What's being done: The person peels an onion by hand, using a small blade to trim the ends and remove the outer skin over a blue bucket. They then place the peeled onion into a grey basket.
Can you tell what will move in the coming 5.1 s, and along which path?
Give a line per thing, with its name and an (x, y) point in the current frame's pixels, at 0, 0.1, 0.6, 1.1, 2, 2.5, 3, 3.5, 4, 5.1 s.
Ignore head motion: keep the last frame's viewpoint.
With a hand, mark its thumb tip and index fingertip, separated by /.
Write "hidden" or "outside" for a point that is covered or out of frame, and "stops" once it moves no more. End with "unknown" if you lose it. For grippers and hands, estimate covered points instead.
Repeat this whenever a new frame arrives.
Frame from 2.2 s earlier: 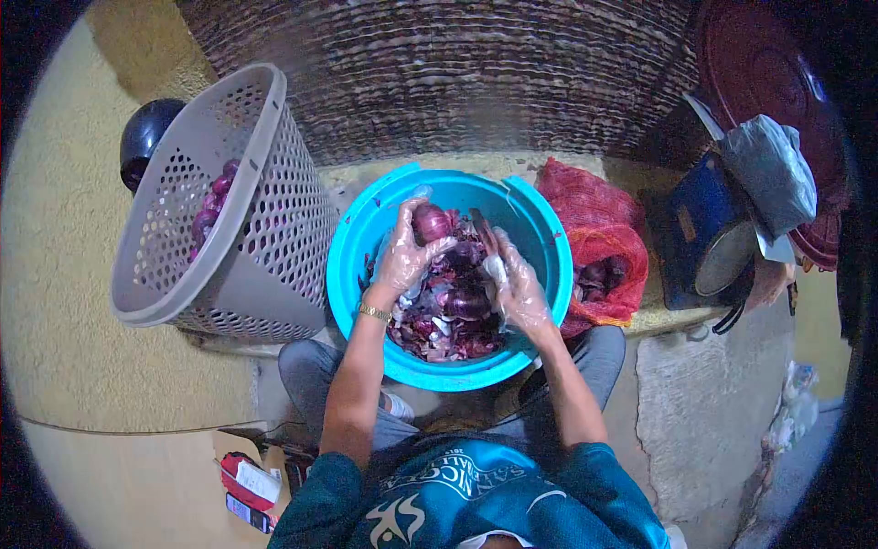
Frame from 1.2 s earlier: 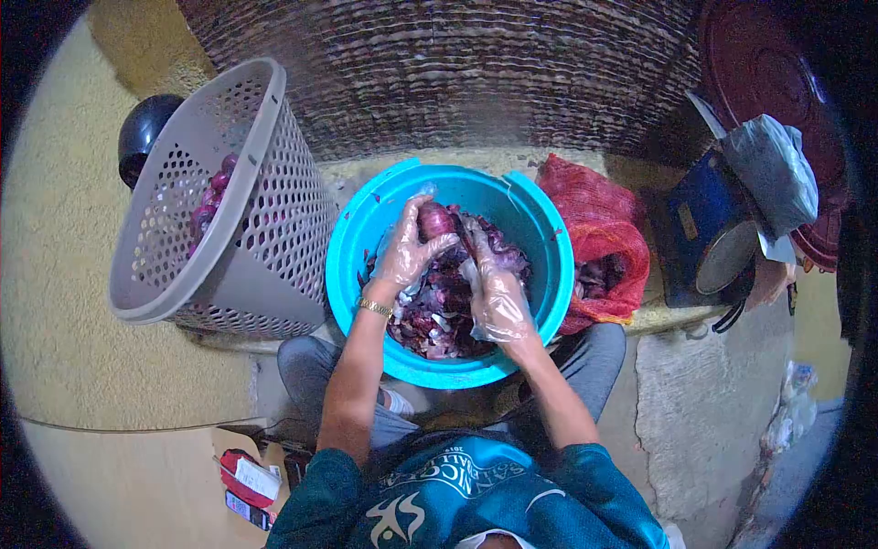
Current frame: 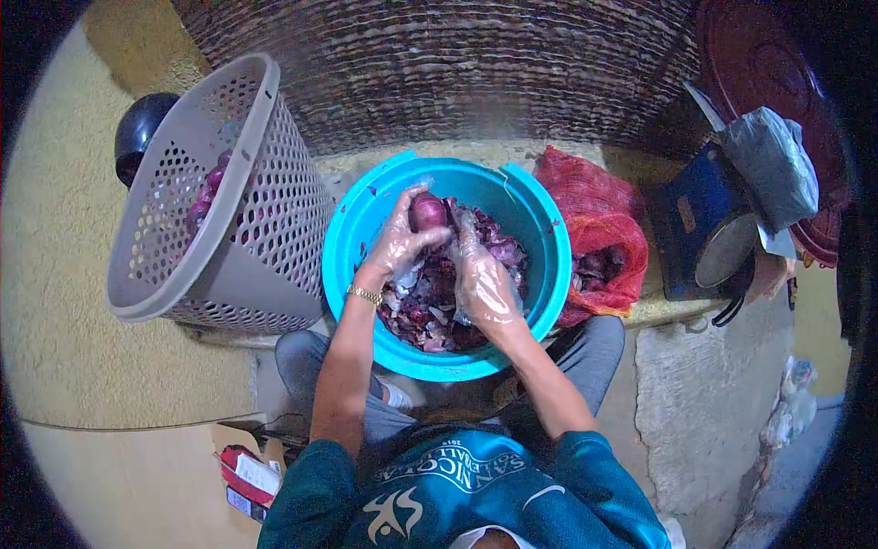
red onion: (428, 213) (430, 217) (428, 212) (426, 208) (411, 205) (419, 214) (417, 216) (412, 218) (394, 200) (416, 206)
small knife: (451, 220) (452, 221) (451, 219) (450, 218) (478, 206) (457, 191) (447, 204) hidden hidden (448, 204)
left hand: (450, 233)/(429, 188) (450, 241)/(428, 186) (449, 225)/(424, 193) (446, 220)/(424, 191) (404, 192)/(420, 192) (401, 187)/(431, 198) (399, 186)/(433, 197) (397, 191)/(422, 201) (372, 177)/(389, 182) (400, 182)/(422, 186)
right hand: (462, 257)/(469, 212) (462, 256)/(468, 211) (461, 253)/(466, 208) (461, 258)/(469, 212) (487, 235)/(492, 220) (437, 216)/(465, 206) (424, 220)/(453, 214) (459, 168)/(468, 216) (454, 202)/(482, 211) (432, 223)/(458, 205)

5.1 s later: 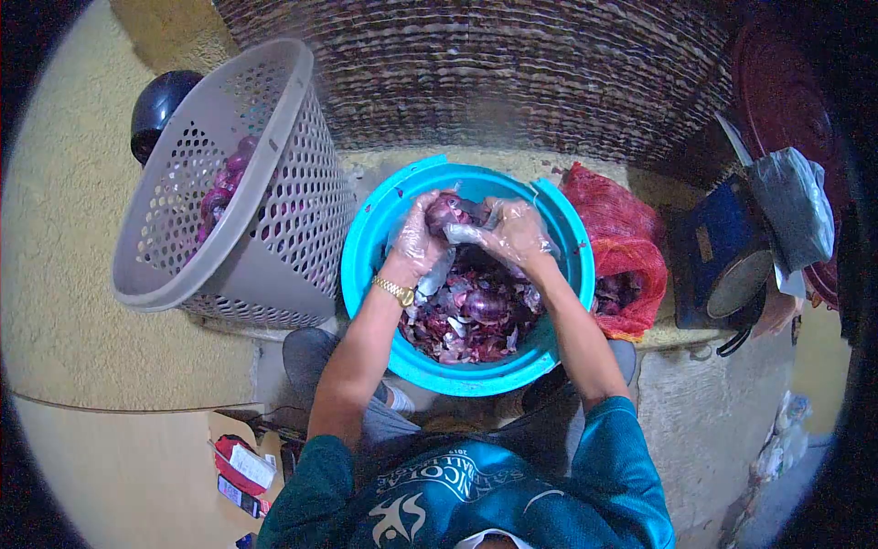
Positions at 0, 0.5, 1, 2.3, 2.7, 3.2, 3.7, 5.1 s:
small knife: (477, 215) (473, 215) (474, 216) (472, 252) (483, 224) (479, 223) (471, 244) (480, 223)
left hand: (430, 188)/(452, 194) (414, 181)/(448, 189) (413, 180)/(449, 189) (420, 181)/(442, 194) (412, 176)/(448, 195) (435, 186)/(462, 206) (429, 182)/(456, 202) (438, 186)/(468, 208)
right hand: (460, 234)/(487, 217) (449, 231)/(472, 213) (452, 231)/(476, 213) (456, 273)/(492, 259) (467, 245)/(497, 224) (467, 250)/(493, 215) (461, 261)/(485, 249) (468, 248)/(489, 217)

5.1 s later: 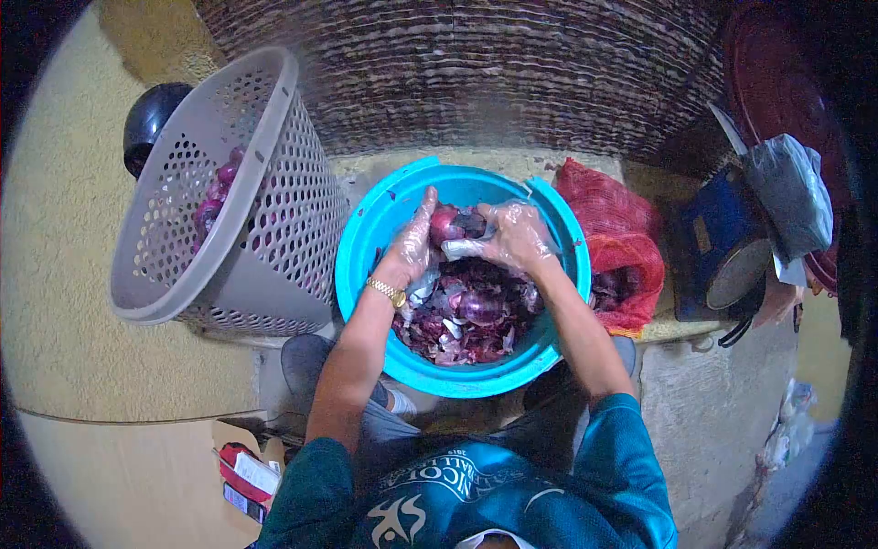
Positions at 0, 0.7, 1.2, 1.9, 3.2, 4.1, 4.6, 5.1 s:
small knife: (472, 224) (462, 262) (477, 221) (474, 225) (472, 224) (464, 249) (471, 222) (474, 217)
right hand: (460, 249)/(481, 218) (451, 281)/(490, 261) (461, 254)/(491, 220) (460, 251)/(484, 220) (461, 252)/(489, 220) (451, 275)/(475, 252) (457, 245)/(485, 220) (456, 245)/(489, 222)

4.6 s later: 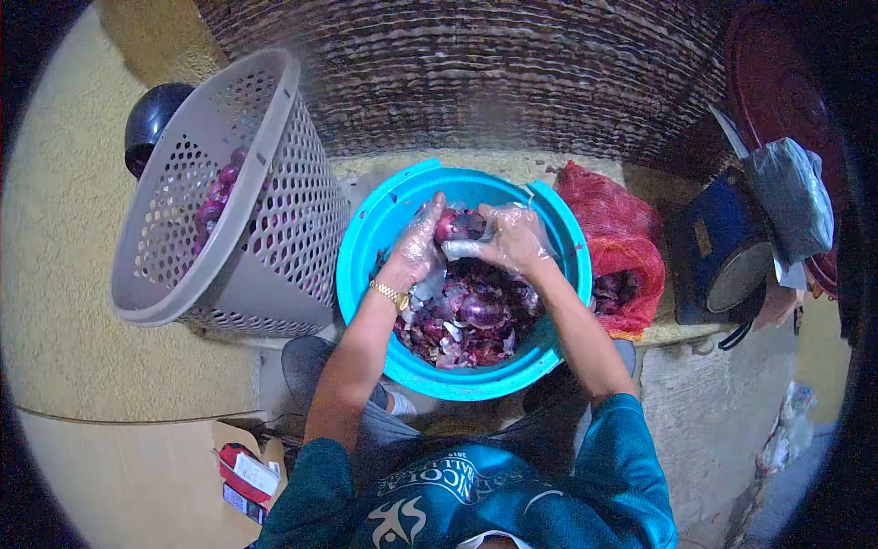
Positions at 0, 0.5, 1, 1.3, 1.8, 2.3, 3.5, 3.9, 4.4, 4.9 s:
small knife: (472, 225) (475, 220) (468, 235) (470, 250) (473, 223) (475, 219) (475, 219) (475, 220) (463, 250) (475, 221)
left hand: (435, 195)/(458, 210) (436, 196)/(454, 208) (433, 193)/(457, 207) (418, 188)/(443, 201) (430, 190)/(463, 207) (432, 192)/(457, 203) (430, 190)/(459, 208) (434, 192)/(460, 205) (420, 189)/(445, 203) (432, 193)/(456, 211)
right hand: (458, 248)/(486, 223) (457, 248)/(491, 225) (453, 249)/(480, 230) (458, 274)/(481, 246) (462, 249)/(488, 219) (456, 244)/(493, 227) (455, 248)/(493, 220) (456, 245)/(491, 223) (455, 267)/(482, 248) (461, 250)/(488, 220)

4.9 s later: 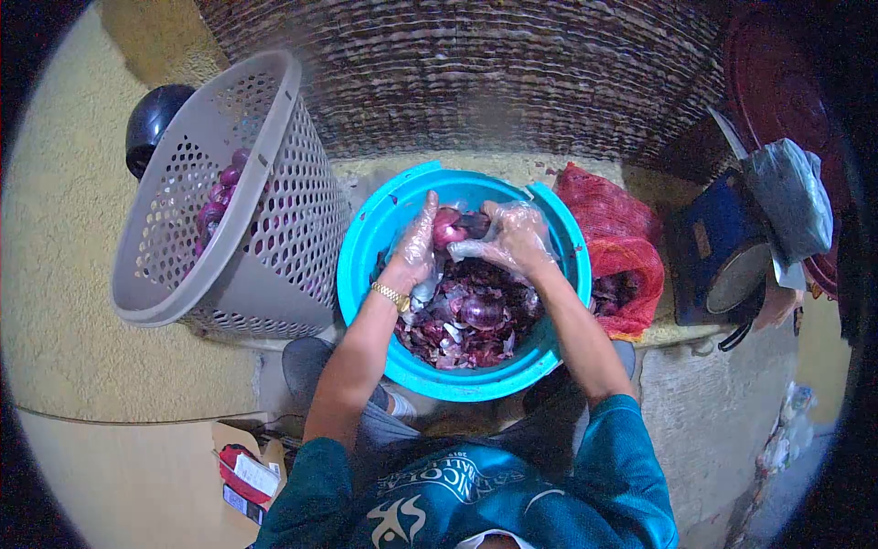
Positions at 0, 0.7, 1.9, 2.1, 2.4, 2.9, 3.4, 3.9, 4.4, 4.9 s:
small knife: (475, 222) (471, 227) (472, 228) (472, 228) (467, 250) (474, 226) (469, 241) (477, 223) (473, 231) (470, 243)
right hand: (461, 251)/(488, 222) (459, 242)/(479, 223) (455, 238)/(483, 236) (459, 239)/(484, 238) (457, 264)/(479, 255) (458, 253)/(493, 228) (457, 255)/(480, 242) (466, 251)/(491, 224) (462, 256)/(483, 226) (462, 257)/(482, 245)

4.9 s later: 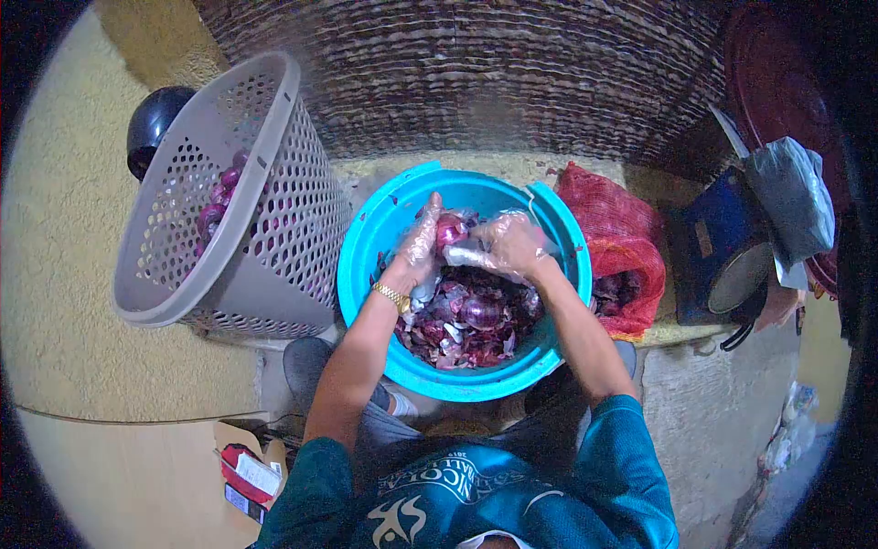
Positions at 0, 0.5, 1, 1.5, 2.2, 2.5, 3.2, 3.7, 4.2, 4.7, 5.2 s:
small knife: (469, 243) (475, 224) (473, 227) (475, 225) (473, 229) (474, 234) (472, 230) (478, 228) (478, 231) (473, 238) (470, 241)
left hand: (433, 194)/(466, 213) (430, 196)/(456, 214) (435, 195)/(463, 212) (432, 195)/(450, 208) (441, 199)/(452, 205) (435, 196)/(448, 204) (442, 199)/(449, 205) (425, 193)/(442, 204) (430, 195)/(457, 212) (431, 194)/(464, 214) (429, 192)/(469, 216)
right hand: (462, 257)/(481, 245) (457, 254)/(492, 228) (461, 244)/(486, 228) (461, 252)/(492, 232) (459, 239)/(478, 232) (462, 256)/(484, 239) (456, 240)/(484, 231) (471, 245)/(492, 227) (468, 253)/(492, 224) (464, 258)/(486, 231) (462, 256)/(481, 239)

